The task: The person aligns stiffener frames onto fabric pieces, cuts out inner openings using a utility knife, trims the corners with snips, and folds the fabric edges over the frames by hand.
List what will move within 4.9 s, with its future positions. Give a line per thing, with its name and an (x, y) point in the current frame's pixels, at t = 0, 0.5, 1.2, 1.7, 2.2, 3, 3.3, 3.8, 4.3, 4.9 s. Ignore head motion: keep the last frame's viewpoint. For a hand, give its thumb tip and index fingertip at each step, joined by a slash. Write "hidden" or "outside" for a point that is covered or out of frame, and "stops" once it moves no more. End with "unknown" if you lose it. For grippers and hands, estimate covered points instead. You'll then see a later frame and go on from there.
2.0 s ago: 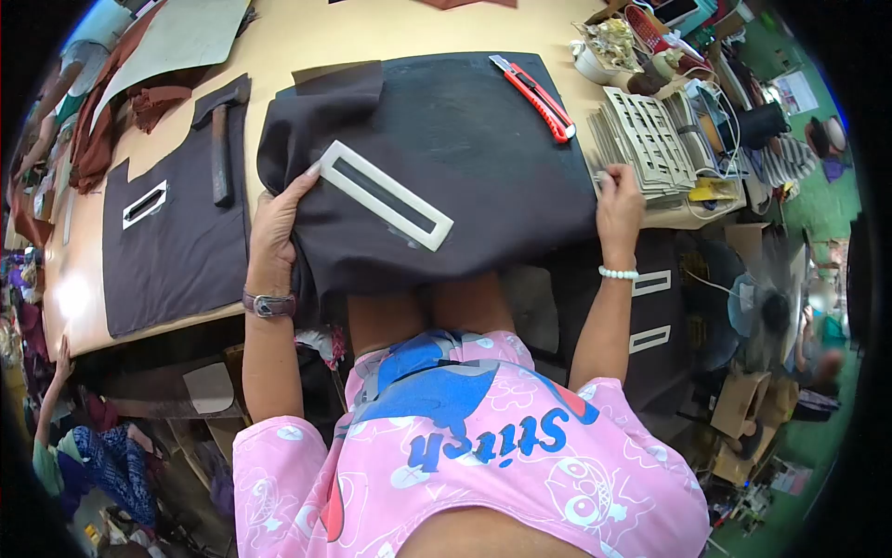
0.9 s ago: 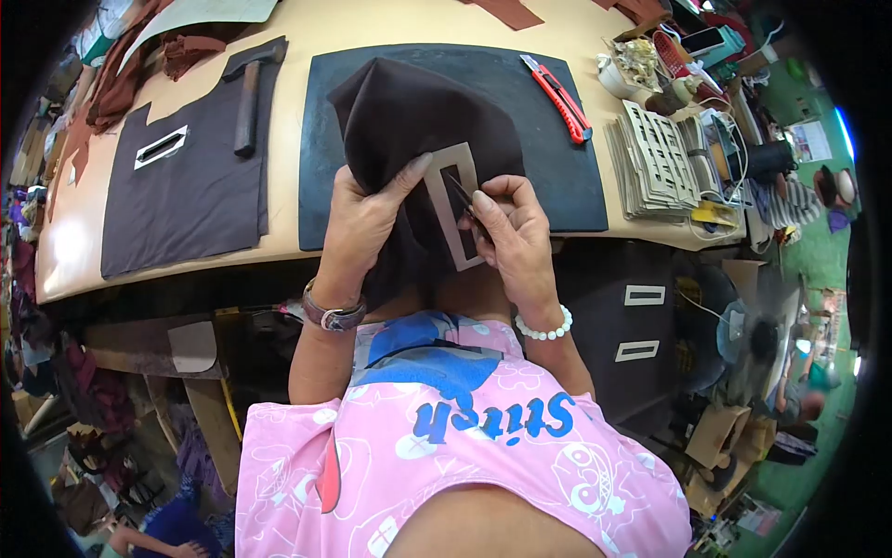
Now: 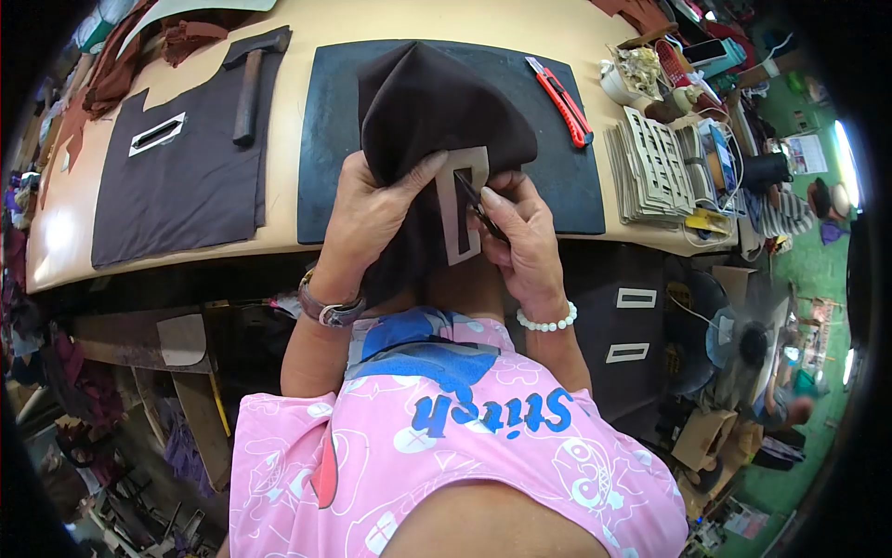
dark brown fabric piece with stiffener frame: (435, 167) (425, 171) (455, 172) (463, 167) (485, 170) (495, 167) (497, 174) (483, 202) (421, 176) (345, 145)
small black thread snips: (478, 206) (467, 203) (479, 211) (486, 201) (505, 193) (553, 225) (506, 225) (533, 161) (561, 205) (621, 147)
left hand: (442, 155)/(445, 148) (436, 153)/(438, 148) (449, 159)/(444, 150) (456, 158)/(448, 145) (466, 166)/(456, 144) (488, 162)/(489, 149) (502, 171)/(506, 159) (479, 182)/(478, 157) (307, 124)/(252, 86) (239, 101)/(246, 85)
right hand: (487, 190)/(491, 184) (478, 192)/(485, 187) (494, 197)/(495, 201) (496, 193)/(505, 193) (506, 199)/(513, 199) (540, 223)/(546, 189) (526, 213)/(520, 193) (508, 161)/(518, 145) (556, 207)/(549, 191) (603, 134)/(608, 117)

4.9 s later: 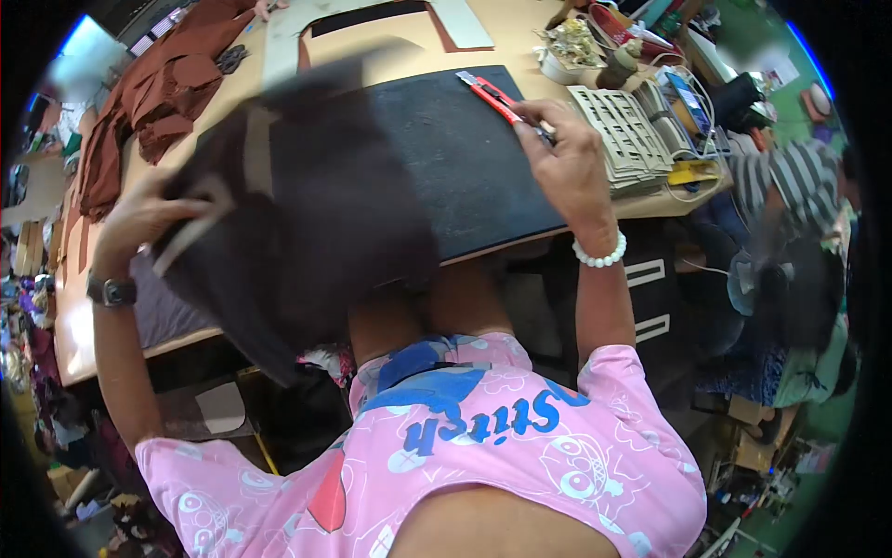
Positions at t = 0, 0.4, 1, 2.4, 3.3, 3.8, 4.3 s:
dark brown fabric piece with stiffener frame: (300, 216) (269, 223) (369, 212) (334, 180) (348, 200) stops
small black thread snips: (544, 135) (501, 172) (433, 234) (407, 220) (412, 233) (416, 236) (414, 223)
left hand: (202, 205)/(205, 189) (268, 193)/(277, 199) (363, 170)/(367, 156) (355, 182)/(354, 171) (366, 197)/(365, 190) (374, 200)/(374, 200) (377, 197)/(380, 197)
right hand: (520, 130)/(521, 111) (499, 157)/(482, 160) (393, 246)/(429, 184) (406, 199)/(394, 195) (414, 215)/(416, 222) (421, 213)/(423, 218) (420, 222)/(427, 221)

